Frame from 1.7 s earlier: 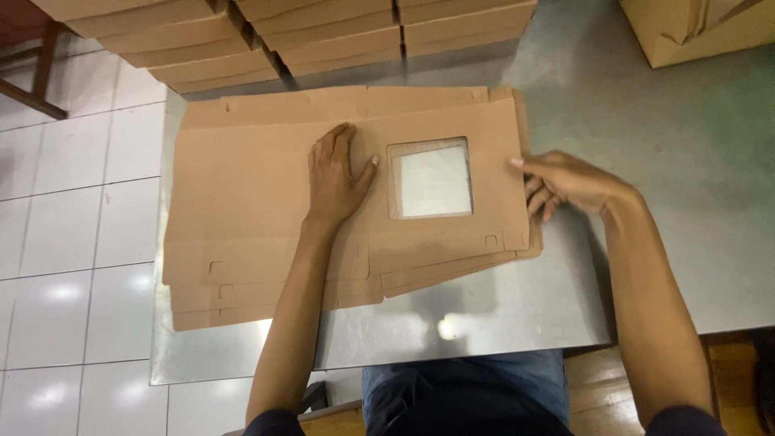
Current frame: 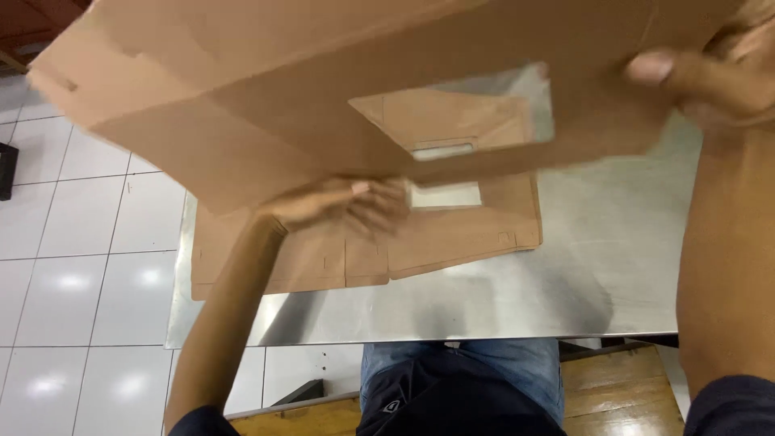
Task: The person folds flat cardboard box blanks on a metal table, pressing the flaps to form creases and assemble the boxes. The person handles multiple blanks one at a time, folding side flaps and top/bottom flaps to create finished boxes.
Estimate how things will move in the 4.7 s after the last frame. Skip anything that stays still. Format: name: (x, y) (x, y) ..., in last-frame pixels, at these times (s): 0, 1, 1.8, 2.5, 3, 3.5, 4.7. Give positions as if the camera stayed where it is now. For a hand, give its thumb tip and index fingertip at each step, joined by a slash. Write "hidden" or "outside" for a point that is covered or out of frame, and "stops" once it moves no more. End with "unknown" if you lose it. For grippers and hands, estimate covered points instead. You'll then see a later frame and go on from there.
flat cardboard box blank with window: (357, 85) (357, 202) (361, 208) (352, 203) (350, 217) (348, 216) (341, 206)
left hand: (364, 188)/(394, 199) (138, 149)/(155, 158) (383, 159)/(357, 128) (402, 167)/(381, 124) (486, 247)/(479, 153) (479, 258)/(480, 163) (464, 223)/(468, 166)
right hand: (635, 58)/(620, 4) (571, 214)/(519, 192) (432, 169)/(446, 133) (473, 156)/(481, 124) (513, 170)/(509, 152) (515, 175)/(509, 156) (492, 173)/(486, 171)

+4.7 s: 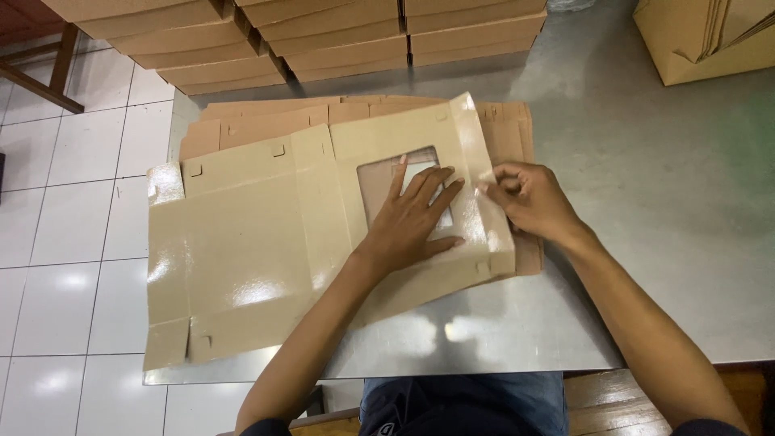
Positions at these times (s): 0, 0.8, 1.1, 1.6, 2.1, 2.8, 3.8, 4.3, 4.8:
left hand: (458, 246)/(461, 184) (474, 276)/(460, 171) (460, 267)/(458, 162) (450, 268)/(463, 175) (449, 267)/(462, 175) (473, 282)/(457, 189) (469, 288)/(453, 190) (468, 292)/(453, 194) (466, 299)/(452, 195)
right hand: (487, 190)/(480, 188) (488, 261)/(476, 177) (442, 242)/(459, 190) (435, 240)/(457, 195) (434, 240)/(455, 196) (468, 207)/(468, 180) (461, 199)/(507, 134) (471, 259)/(525, 174) (466, 247)/(522, 167)

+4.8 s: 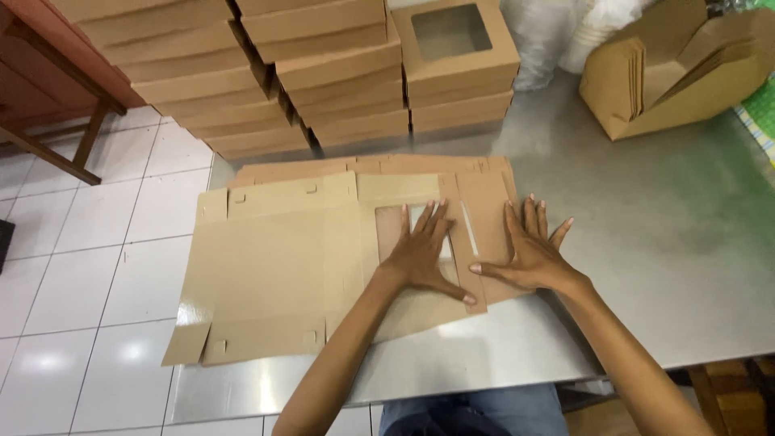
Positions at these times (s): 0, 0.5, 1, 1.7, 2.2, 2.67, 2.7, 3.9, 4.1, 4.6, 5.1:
right hand: (471, 273)/(510, 205) (460, 219)/(494, 159) (452, 207)/(482, 159) (470, 270)/(484, 188) (473, 290)/(467, 202) (466, 223)/(474, 175) (464, 219)/(473, 173) (469, 281)/(467, 198) (464, 300)/(455, 210) (464, 237)/(468, 185) (462, 194)/(471, 173)

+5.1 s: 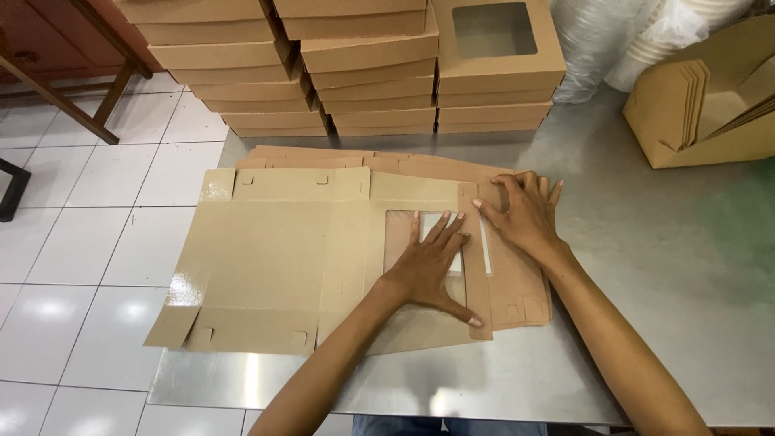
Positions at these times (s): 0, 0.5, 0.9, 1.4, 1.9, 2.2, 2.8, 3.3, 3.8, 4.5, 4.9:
flat cardboard box blank with window: (338, 259) (339, 256) (340, 258) (339, 261) (339, 259) (338, 257) (342, 259) (337, 259) (329, 212) (353, 236) (347, 260)
left hand: (483, 331)/(469, 243) (485, 330)/(469, 241) (487, 331)/(471, 243) (488, 300)/(464, 220) (481, 297)/(458, 209) (473, 283)/(453, 204) (450, 375)/(436, 286) (327, 347)/(335, 307) (309, 250)/(306, 238) (344, 110)/(302, 94) (383, 166)/(373, 143)
right hand: (481, 204)/(494, 182) (481, 256)/(496, 188) (474, 294)/(480, 203) (497, 286)/(465, 230) (500, 271)/(488, 250) (481, 250)/(482, 237) (487, 232)/(481, 228) (487, 236)/(482, 227) (518, 213)/(515, 206) (529, 205)/(523, 203) (493, 235)/(489, 236)

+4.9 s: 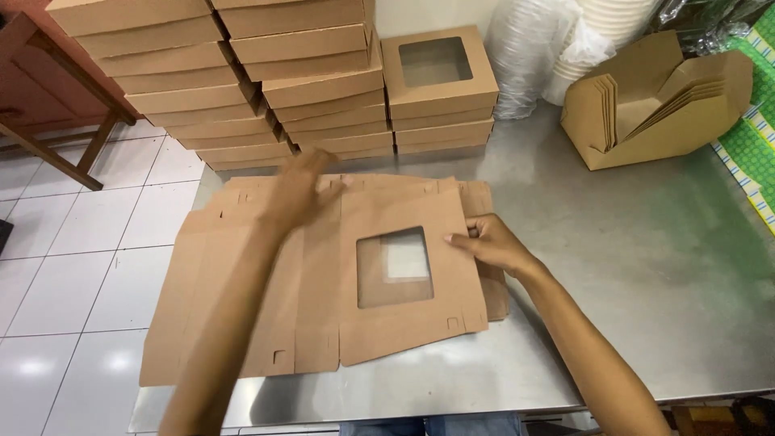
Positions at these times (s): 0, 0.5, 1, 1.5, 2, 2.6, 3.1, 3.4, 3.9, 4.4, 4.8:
left hand: (346, 185)/(336, 166) (449, 292)/(440, 244) (450, 294)/(444, 247) (449, 294)/(442, 246) (449, 293)/(440, 232) (448, 294)/(437, 241) (446, 295)/(432, 245) stops
right hand: (450, 239)/(447, 241) (453, 251)/(465, 266) (454, 252)/(473, 263) (440, 246)/(458, 259) (457, 253)/(449, 233) (446, 259)/(437, 233) (442, 276)/(436, 227) (438, 264)/(435, 223) (442, 216)/(441, 192) (446, 237)/(455, 196) (450, 267)/(460, 218)

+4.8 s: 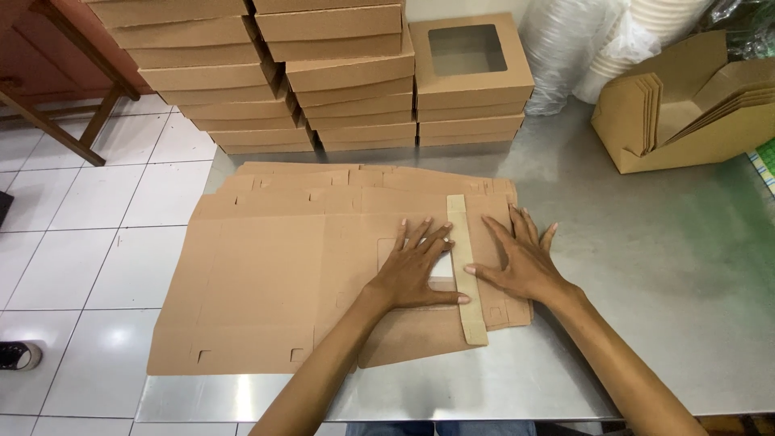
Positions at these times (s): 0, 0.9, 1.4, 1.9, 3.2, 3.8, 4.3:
right hand: (473, 269)/(484, 217) (476, 310)/(486, 242) (470, 252)/(485, 203) (462, 215)/(491, 178) (472, 303)/(491, 232) (464, 209)/(489, 177) (464, 241)/(490, 192)

